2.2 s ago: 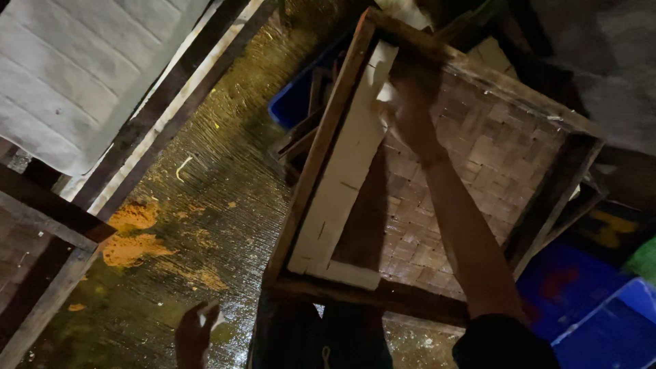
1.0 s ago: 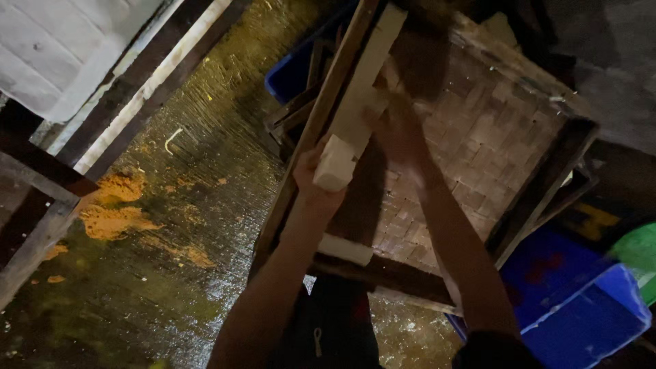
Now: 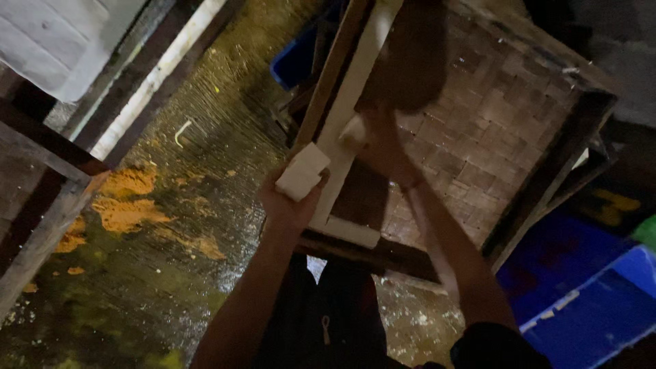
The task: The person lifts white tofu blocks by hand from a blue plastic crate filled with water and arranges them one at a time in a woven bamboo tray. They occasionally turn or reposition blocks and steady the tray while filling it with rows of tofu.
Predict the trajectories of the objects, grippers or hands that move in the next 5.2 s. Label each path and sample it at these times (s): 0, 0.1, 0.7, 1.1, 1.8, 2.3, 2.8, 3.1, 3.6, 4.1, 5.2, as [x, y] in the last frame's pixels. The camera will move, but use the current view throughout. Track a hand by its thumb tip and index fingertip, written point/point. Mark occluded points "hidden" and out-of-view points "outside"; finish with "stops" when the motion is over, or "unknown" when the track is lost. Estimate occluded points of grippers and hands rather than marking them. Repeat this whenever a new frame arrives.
stack of white tofu blocks: [302, 171] [307, 178] [479, 234] [544, 293] outside [586, 248] [601, 251] stops
stack of white tofu blocks: [354, 132] [355, 138] outside [573, 244] [586, 235] stops
stack of white tofu blocks: [381, 21] [381, 21] [381, 21] [381, 21] [381, 21] [381, 21] [381, 21] [381, 21] outside [380, 29] [317, 134]
left hand: [284, 162]/[298, 151] [285, 164]/[298, 153] [438, 208]/[451, 202] [521, 269]/[518, 257] [593, 279]/[593, 273] [572, 271]/[543, 261] [477, 271]/[464, 244] [267, 213]/[244, 188] [280, 147]/[262, 130] [286, 153]/[274, 136] [283, 104]/[299, 89]
right hand: [348, 140]/[358, 107] [341, 150]/[352, 112] outside [566, 225]/[574, 225] [600, 288]/[613, 267] [537, 222]/[554, 227] [568, 239]/[585, 238] [562, 177]/[570, 167] outside [360, 3]/outside [338, 64]/[341, 39]

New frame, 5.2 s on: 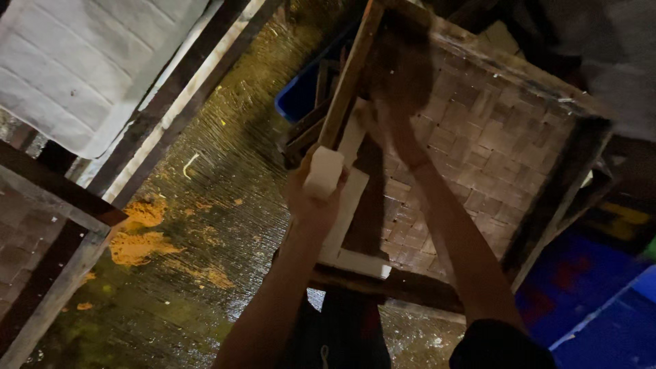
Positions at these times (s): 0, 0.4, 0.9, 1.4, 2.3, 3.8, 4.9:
stack of white tofu blocks: [324, 172] [304, 189] [285, 201] [309, 209] [566, 328] [556, 270] hidden
stack of white tofu blocks: [361, 118] [353, 135] [339, 157] [433, 205] [562, 282] hidden hidden
stack of white tofu blocks: [352, 197] [352, 197] [352, 197] [352, 197] [352, 197] [352, 197] [339, 190]
left hand: [302, 159]/[315, 144] [282, 181]/[298, 165] [261, 192]/[278, 178] [305, 204]/[322, 191] [588, 318]/[595, 312] [539, 319]/[518, 305] [220, 336]/[213, 321]
right hand: [351, 122]/[354, 100] [347, 136]/[357, 112] [329, 171]/[337, 132] [443, 225]/[449, 193] [558, 270]/[569, 266] [550, 264]/[547, 244] [336, 166]/[344, 148]

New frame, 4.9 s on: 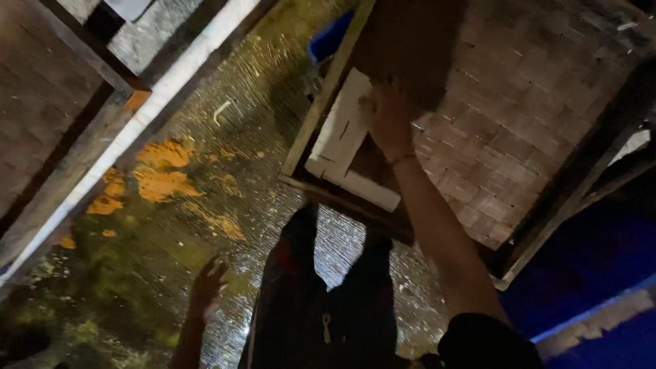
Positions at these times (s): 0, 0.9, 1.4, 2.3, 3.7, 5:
stack of white tofu blocks: [362, 115] [361, 142] [346, 160] [290, 179] [348, 178] [654, 293]
stack of white tofu blocks: [345, 103] [345, 103] [345, 103] [353, 119] [535, 246] [638, 244]
left hand: [225, 264]/[221, 253] [275, 206]/[278, 194] [328, 151]/[340, 144] [271, 170]/[290, 160] [330, 160]/[346, 158] [641, 260]/[599, 254]
right hand: [362, 94]/[373, 77] [354, 151]/[365, 121] [344, 158]/[347, 131] [350, 126]/[360, 98] [544, 262]/[549, 227] [630, 295]/[646, 283]

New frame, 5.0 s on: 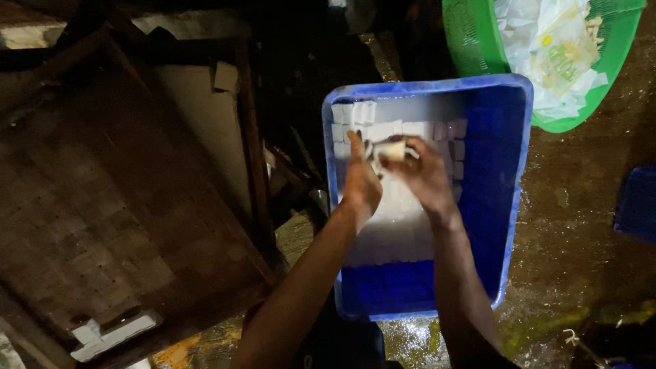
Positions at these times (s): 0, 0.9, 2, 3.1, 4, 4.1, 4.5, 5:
stack of white tofu blocks: [90, 343] [90, 343] [117, 326] [128, 343] [154, 358] [152, 362] [159, 339] [257, 270]
stack of white tofu blocks: [133, 327] [133, 327] [133, 327] hidden [186, 278] [196, 278] [259, 223] [419, 108]
left hand: [351, 137]/[361, 141] [177, 330]/[179, 319] [124, 335]/[122, 325] [158, 338]/[148, 328] [160, 363]/[151, 351] outside/[149, 355] [140, 345]/[144, 324] [236, 269]/[252, 249]

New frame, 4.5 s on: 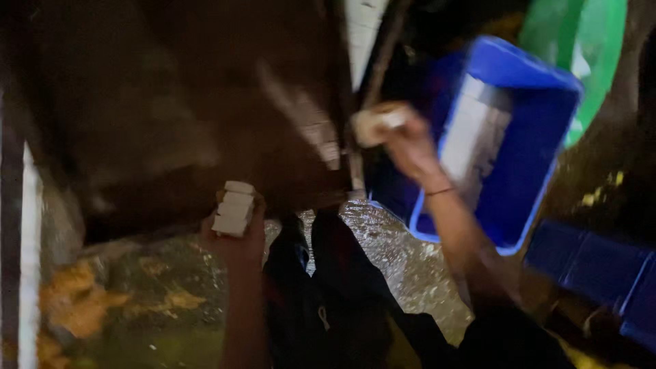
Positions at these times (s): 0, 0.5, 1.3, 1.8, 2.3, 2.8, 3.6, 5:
wood-framed woven bamboo tray: [184, 97] [184, 97] [184, 97] [184, 97] [207, 83] [211, 57] outside outside
stack of white tofu blocks: [235, 209] [379, 156] [498, 117] [483, 106] hidden hidden hidden hidden
stack of white tofu blocks: [375, 125] [478, 99] [478, 92] hidden hidden hidden hidden hidden
left hand: [208, 212]/[218, 192] [357, 151]/[373, 141] [460, 98]/[459, 111] [410, 174]/[407, 163] [110, 255]/[94, 263] [140, 197]/[136, 207] outside outside
right hand: [374, 134]/[374, 117] [469, 87]/[490, 86] [482, 120]/[497, 113] [464, 103]/[473, 94] [342, 155]/[361, 130] [284, 136]/[286, 81] outside outside

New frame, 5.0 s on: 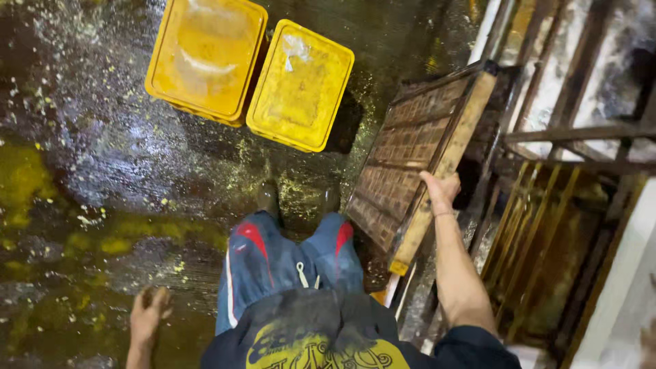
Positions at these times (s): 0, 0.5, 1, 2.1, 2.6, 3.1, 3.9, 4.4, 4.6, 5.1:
wood-framed woven bamboo tray: [420, 164] [432, 133] hidden hidden hidden hidden hidden hidden hidden hidden
left hand: [166, 284]/[152, 281] [233, 341]/[218, 341] outside outside outside outside outside outside outside outside
right hand: [420, 169]/[440, 165] [431, 145]/[451, 143] [232, 285]/[224, 269] outside outside outside outside outside outside outside

